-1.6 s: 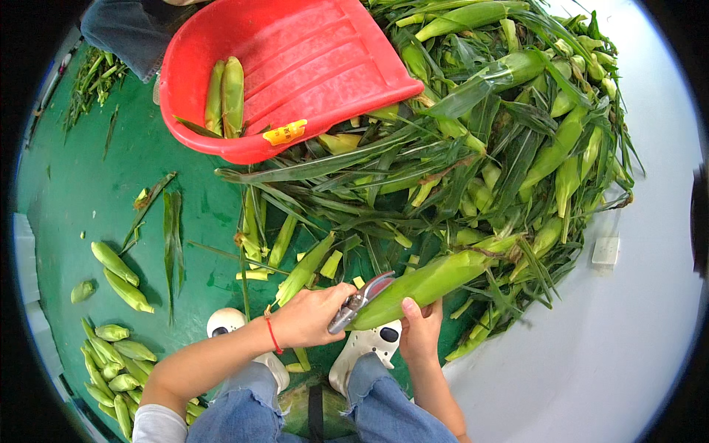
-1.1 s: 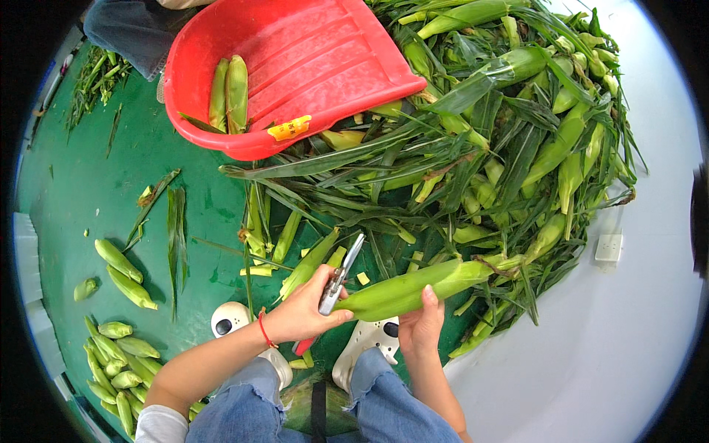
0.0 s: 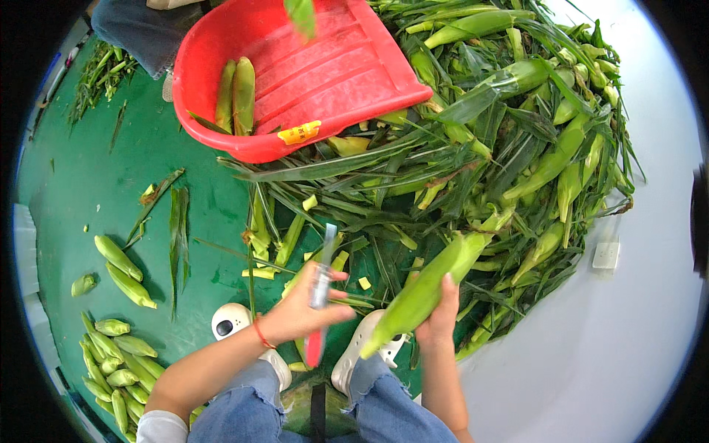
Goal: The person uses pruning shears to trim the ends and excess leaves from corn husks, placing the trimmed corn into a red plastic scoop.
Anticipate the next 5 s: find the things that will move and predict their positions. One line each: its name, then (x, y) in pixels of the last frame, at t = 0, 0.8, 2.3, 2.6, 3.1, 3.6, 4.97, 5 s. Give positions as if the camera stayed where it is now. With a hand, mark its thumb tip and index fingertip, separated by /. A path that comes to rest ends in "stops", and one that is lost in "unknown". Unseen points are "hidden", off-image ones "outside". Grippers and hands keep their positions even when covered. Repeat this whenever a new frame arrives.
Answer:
red-handled pruning shears: (320, 290) (357, 300) (341, 260) (334, 268) (324, 257) (290, 268) (342, 266) (336, 266)
green ear of corn in husk: (425, 291) (390, 271) (387, 303) (375, 299) (373, 285) (366, 280) hidden hidden
green ear of corn with leafy tip: (541, 249) (541, 249) (541, 249) (541, 249) (541, 249) (541, 249) (371, 247) (365, 251)
left hand: (348, 309)/(335, 278) (361, 321)/(357, 270) (369, 279)/(365, 245) (352, 284)/(355, 258) (338, 276)/(347, 244) (325, 293)/(314, 243) (362, 290)/(349, 258) (367, 284)/(353, 252)
right hand: (450, 276)/(439, 264) (386, 299)/(407, 265) (383, 320)/(393, 287) (369, 319)/(398, 290) (411, 272)/(396, 278) (347, 287)/(366, 260) (373, 318)/(372, 310) (355, 321)/(359, 312)

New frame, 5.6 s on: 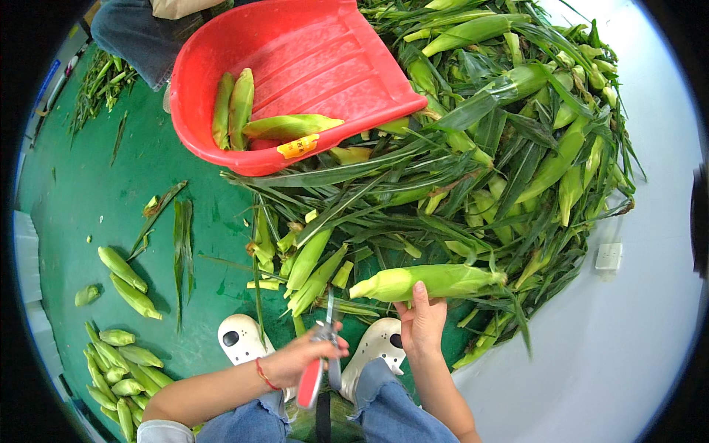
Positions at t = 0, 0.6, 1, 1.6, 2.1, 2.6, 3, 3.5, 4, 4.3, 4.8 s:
red-handled pruning shears: (326, 346) (354, 325) (324, 295) (323, 303) (365, 297) (340, 316) (177, 343) (233, 347) (311, 343) (348, 336) (325, 314)
green ear of corn with leafy tip: (427, 282) (413, 293) (407, 297) (393, 306) (395, 308) (396, 308) (205, 350) hidden hidden hidden hidden
long green ear of corn in husk: (471, 248) (471, 248) (471, 248) (471, 248) (471, 248) (471, 248) (471, 248) (472, 252) (453, 288) (441, 296) (423, 300)
left hand: (335, 353)/(339, 328) (358, 346)/(363, 292) (326, 315)/(334, 272) (323, 317)/(329, 293) (369, 314)/(365, 266) (365, 349)/(349, 310) (197, 371)/(177, 340) (167, 410)/(149, 399) (324, 362)/(330, 326) (363, 344)/(367, 323) (338, 343)/(345, 298)
right hand: (417, 285)/(427, 275) (401, 311)/(410, 275) (401, 318)/(414, 282) (396, 338)/(409, 296) (417, 299)/(378, 311) (380, 332)/(400, 292) (450, 275)/(451, 269) (481, 251)/(476, 257) (457, 291)/(459, 277) (435, 297)/(446, 283) (448, 293)/(419, 277)

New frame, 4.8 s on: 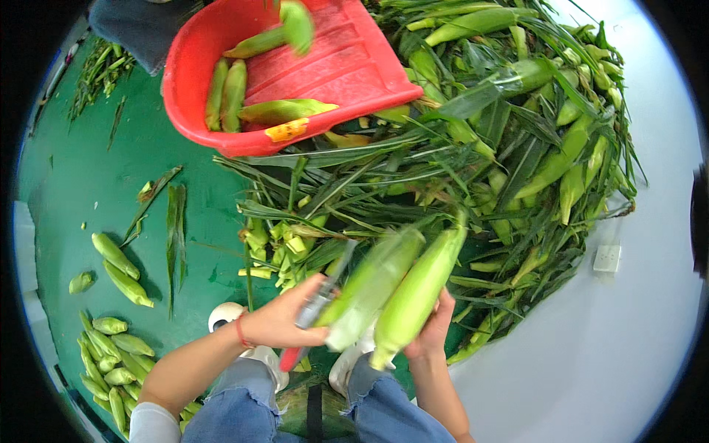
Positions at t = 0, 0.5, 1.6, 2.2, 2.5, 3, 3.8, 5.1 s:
red-handled pruning shears: (316, 305) (327, 316) (304, 281) (323, 247) (328, 265) (324, 259) (335, 272) (321, 286)
long green ear of corn in husk: (418, 293) (391, 281) (397, 299) (384, 301) (368, 300) (360, 286) (351, 285) (376, 306)
left hand: (328, 335)/(337, 288) (326, 344)/(341, 288) (306, 302)/(305, 277) (353, 261)/(345, 224) (348, 285)/(350, 253) (353, 276)/(349, 244) (349, 290)/(349, 261) (342, 312)/(350, 274)
right hand: (444, 286)/(414, 269) (396, 319)/(413, 283) (399, 320)/(411, 283) (413, 297)/(382, 292) (370, 327)/(392, 290) (336, 308)/(347, 278) (351, 296)/(372, 292) (353, 310)/(365, 290)

